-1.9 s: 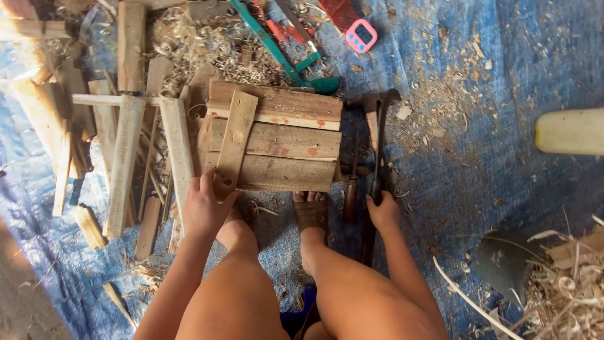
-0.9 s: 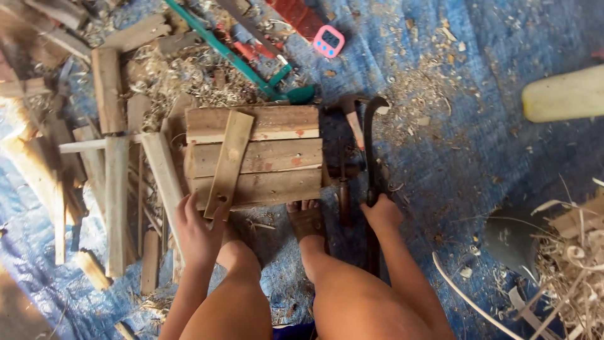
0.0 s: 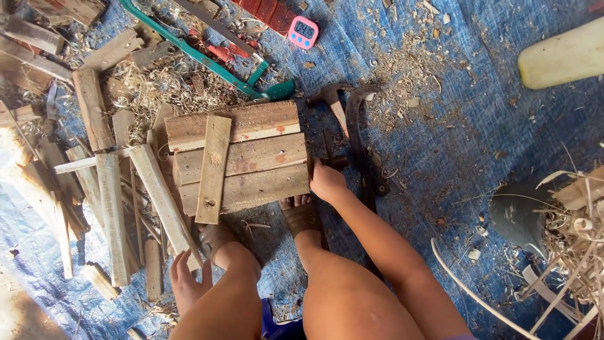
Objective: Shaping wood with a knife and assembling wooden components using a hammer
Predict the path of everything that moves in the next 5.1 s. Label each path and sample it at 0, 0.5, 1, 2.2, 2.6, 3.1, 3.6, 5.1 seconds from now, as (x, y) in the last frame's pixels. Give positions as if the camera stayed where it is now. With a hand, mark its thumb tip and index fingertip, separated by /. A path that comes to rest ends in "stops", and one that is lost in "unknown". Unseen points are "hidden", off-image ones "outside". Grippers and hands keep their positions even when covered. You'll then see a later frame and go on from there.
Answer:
short flat wooden slat: (213, 169) (213, 169) (213, 169) (227, 158) (238, 157) (238, 158) (238, 156) (267, 155)
knife with yellow wooden handle: hidden (331, 152) (310, 159) (244, 156) (249, 154) (260, 148) (258, 150) (283, 157)
left hand: (210, 265)/(191, 252) (203, 263)/(195, 254) (207, 254)/(197, 241) (253, 208)/(232, 174) (253, 209)/(239, 173) (253, 216)/(240, 174) (254, 218)/(241, 173) (263, 209)/(268, 175)
right hand: (308, 174)/(315, 163) (345, 176)/(333, 175) (334, 191)/(334, 174) (260, 155)/(273, 144) (265, 158)/(276, 143) (282, 146)/(277, 133) (268, 148)/(278, 143) (299, 173)/(303, 171)

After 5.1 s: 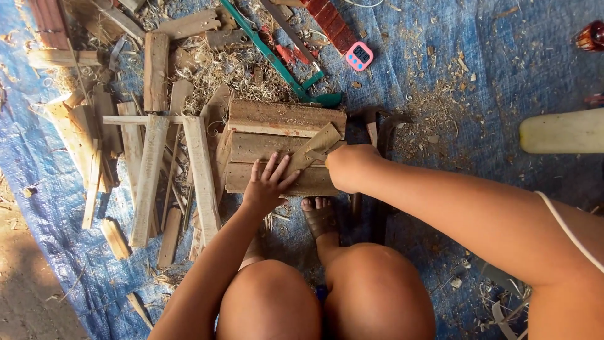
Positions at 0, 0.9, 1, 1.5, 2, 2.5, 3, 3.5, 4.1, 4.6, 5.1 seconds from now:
short flat wooden slat: (306, 154) (305, 153) (305, 154) (305, 153) (299, 147) (299, 146) (295, 147) (292, 146) (293, 148) (292, 149) (291, 155)
knife with yellow wooden handle: (333, 158) (331, 155) (335, 158) (335, 166) (332, 142) (337, 151) (324, 145) (320, 142) (364, 176) (377, 181) (383, 181)
left hand: (284, 204)/(299, 172) (283, 204)/(297, 171) (282, 203)/(297, 170) (282, 203)/(298, 170) (280, 201)/(294, 168) (280, 200)/(293, 166) (277, 202)/(291, 166) (276, 199)/(289, 165) (275, 200)/(288, 167) (272, 201)/(287, 169) (274, 195)/(271, 166)
right hand: (346, 175)/(348, 174) (348, 153)/(340, 143) (355, 160)/(360, 140) (325, 169)/(343, 175) (347, 137)/(348, 135) (338, 160)/(348, 160) (337, 157)/(338, 157) (328, 129)/(334, 133) (346, 188)/(346, 191) (365, 193)/(374, 191) (349, 205)/(362, 198)

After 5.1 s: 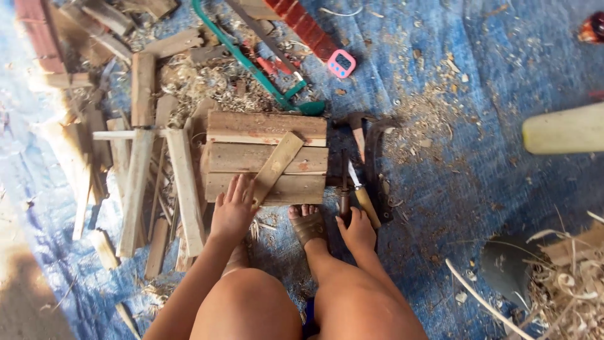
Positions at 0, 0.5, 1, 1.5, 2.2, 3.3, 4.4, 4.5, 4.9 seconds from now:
short flat wooden slat: (274, 169) (215, 146) (228, 156) (272, 170) (276, 170) (275, 169) stops
metal file with dark brown handle: (344, 191) (338, 194) (335, 199) (341, 194) (281, 207) (250, 191) (260, 181) (258, 189) (264, 185)
left hand: (257, 210)/(253, 181) (211, 201)/(211, 192) (214, 209)/(214, 204) (245, 212)/(244, 192) (272, 217)/(268, 175) (272, 219)/(268, 173) stops
right hand: (338, 217)/(353, 210) (340, 219)/(354, 215) (338, 219)/(356, 213) (338, 212)/(355, 204) (333, 212)/(329, 190) (320, 179)/(326, 167) (305, 166)/(318, 169) (304, 174)/(322, 181) (309, 168)/(308, 164)

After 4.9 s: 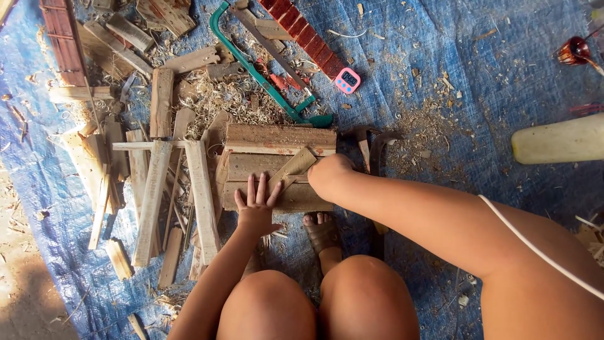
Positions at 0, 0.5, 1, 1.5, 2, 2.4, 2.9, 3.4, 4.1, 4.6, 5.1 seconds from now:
metal file with dark brown handle: (308, 180) (313, 189) (316, 190) (318, 185) (320, 184) (317, 187) (313, 183) (321, 188) (319, 187) (320, 193) (315, 199)
right hand: (322, 175)/(319, 171) (312, 196)/(325, 193) (312, 195)/(327, 200) (325, 191)/(330, 178) (321, 188)/(328, 177) (316, 192)/(334, 203) (330, 191)/(325, 174) (321, 193)/(331, 184) (317, 189)/(334, 186) (316, 192)/(332, 195) (315, 203)/(328, 202)

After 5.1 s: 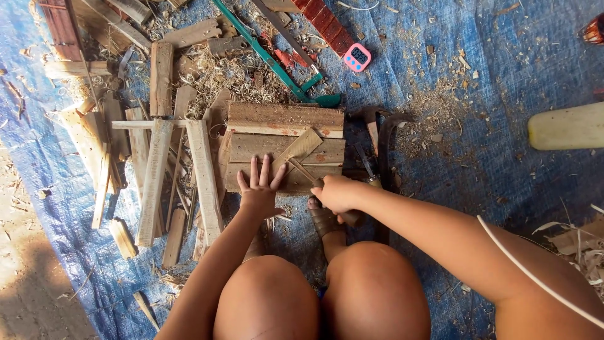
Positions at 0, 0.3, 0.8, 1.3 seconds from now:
short flat wooden slat: (292, 156) (282, 149) stops
metal file with dark brown handle: (318, 185) (312, 179) (309, 165) (305, 167)
right hand: (318, 189)/(331, 188) (311, 188)/(326, 184) (325, 172)/(324, 154) (316, 179)/(322, 166)

